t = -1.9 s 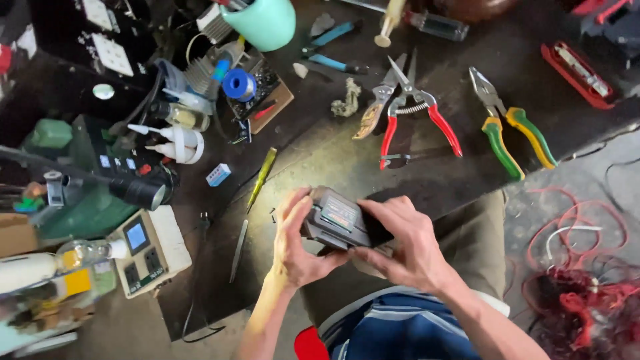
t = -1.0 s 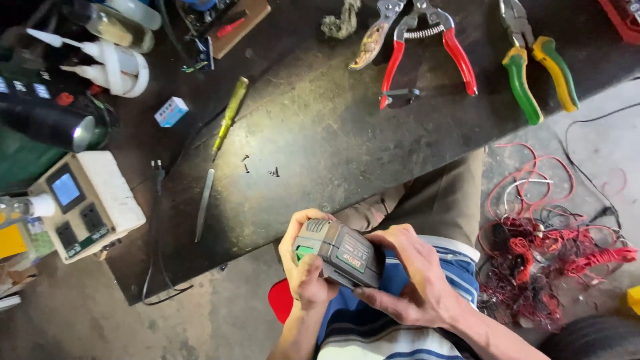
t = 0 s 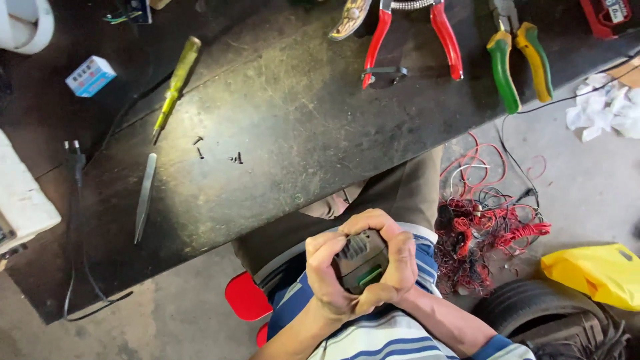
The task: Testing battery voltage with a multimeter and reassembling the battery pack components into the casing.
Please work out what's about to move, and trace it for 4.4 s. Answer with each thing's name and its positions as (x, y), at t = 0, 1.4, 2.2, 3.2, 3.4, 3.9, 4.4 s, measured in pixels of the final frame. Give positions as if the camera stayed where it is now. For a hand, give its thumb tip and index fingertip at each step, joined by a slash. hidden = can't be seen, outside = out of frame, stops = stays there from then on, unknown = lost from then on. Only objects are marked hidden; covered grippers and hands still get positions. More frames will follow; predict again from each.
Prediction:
grey battery pack with green button: (360, 262) (354, 249) (344, 281) (349, 250) (342, 244) (344, 252) (344, 254)
left hand: (391, 292)/(342, 244) (370, 271)/(339, 230) (338, 229)/(353, 229) (362, 273)/(347, 239) (349, 267)/(344, 251) (347, 281)/(328, 216) (358, 270)/(345, 217)
right hand: (346, 231)/(404, 238) (400, 225)/(348, 226) (355, 278)/(332, 242) (342, 231)/(366, 204) (347, 266)/(355, 206) (346, 270)/(345, 222) (347, 258)/(350, 222)

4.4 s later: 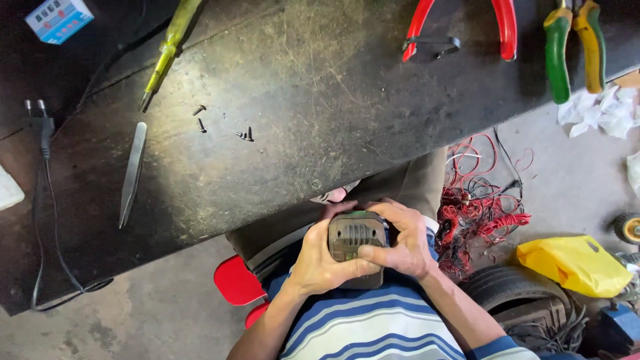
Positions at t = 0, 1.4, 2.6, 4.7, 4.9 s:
grey battery pack with green button: (357, 245) (288, 249) (284, 291) (419, 141) (429, 141)
long metal screwdriver bit: hidden hidden hidden (321, 20) outside
left hand: (376, 264)/(358, 205) (311, 259)/(275, 223) (298, 306)/(275, 279) (447, 189)/(423, 91) (451, 191)/(429, 91)
right hand: (360, 249)/(361, 210) (340, 191)/(344, 191) (324, 195)/(323, 188) (421, 236)/(419, 211) (508, 141)/(537, 154)

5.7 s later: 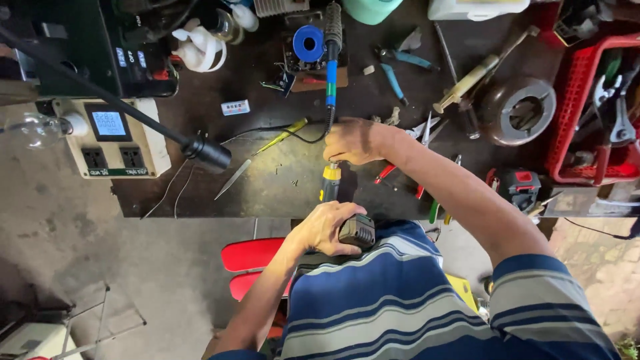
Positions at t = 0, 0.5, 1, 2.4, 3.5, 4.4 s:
grey battery pack with green button: (356, 231) (356, 228) (359, 219) (355, 230) (358, 219) (344, 218)
left hand: (360, 253)/(367, 213) (358, 250)/(367, 210) (362, 243)/(369, 199) (357, 251)/(365, 212) (364, 230)/(360, 190) (342, 207)/(315, 188)
right hand: (329, 160)/(328, 159) (328, 166)/(332, 161) (329, 171)/(333, 164) (324, 163)/(336, 163) (601, 136)/(602, 130) outside/(609, 4)

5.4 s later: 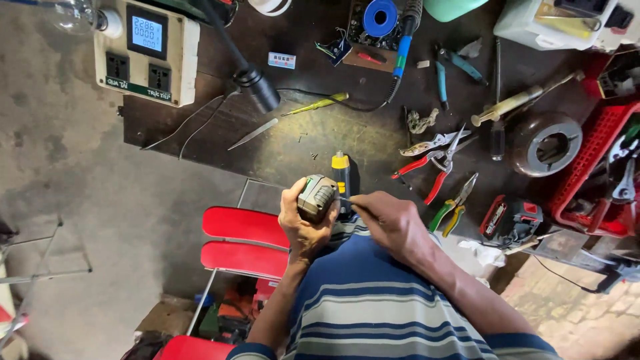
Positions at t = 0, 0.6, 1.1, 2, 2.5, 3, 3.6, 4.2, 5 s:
long metal screwdriver bit: (345, 199) (335, 194) (347, 198) (345, 190) (345, 192) (335, 187) (327, 186) (310, 194) (312, 199)
right hand: (356, 205)/(349, 199) (344, 202)/(340, 200) (350, 204)/(347, 181) (358, 197)/(361, 180) (360, 193)/(361, 200) (350, 196)/(349, 185) (341, 203)/(340, 196) (324, 207)/(319, 200) (331, 214)/(320, 206)

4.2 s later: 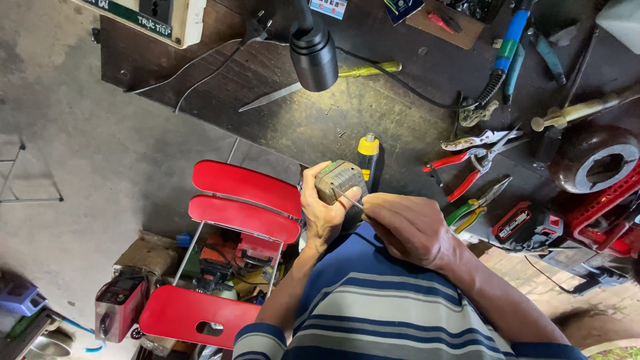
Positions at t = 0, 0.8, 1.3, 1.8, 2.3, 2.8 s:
grey battery pack with green button: (340, 185) (342, 186) (342, 187) (327, 185) (294, 183) (271, 153)
black and yellow electric screwdriver: (367, 163) (367, 163) (367, 163) (367, 163) (364, 170) (419, 242)
long metal screwdriver bit: (350, 199) (347, 201) (353, 203) (351, 195) (307, 185) (295, 171)
left hand: (360, 191)/(329, 163) (362, 194)/(330, 167) (362, 195)/(329, 169) (345, 186)/(311, 165) (309, 179)/(280, 156) (286, 166)/(269, 130)
right hand: (365, 217)/(361, 209) (367, 221)/(357, 212) (366, 220)/(385, 225) (362, 223)/(371, 190) (340, 208)/(376, 197) (393, 253)/(409, 240)

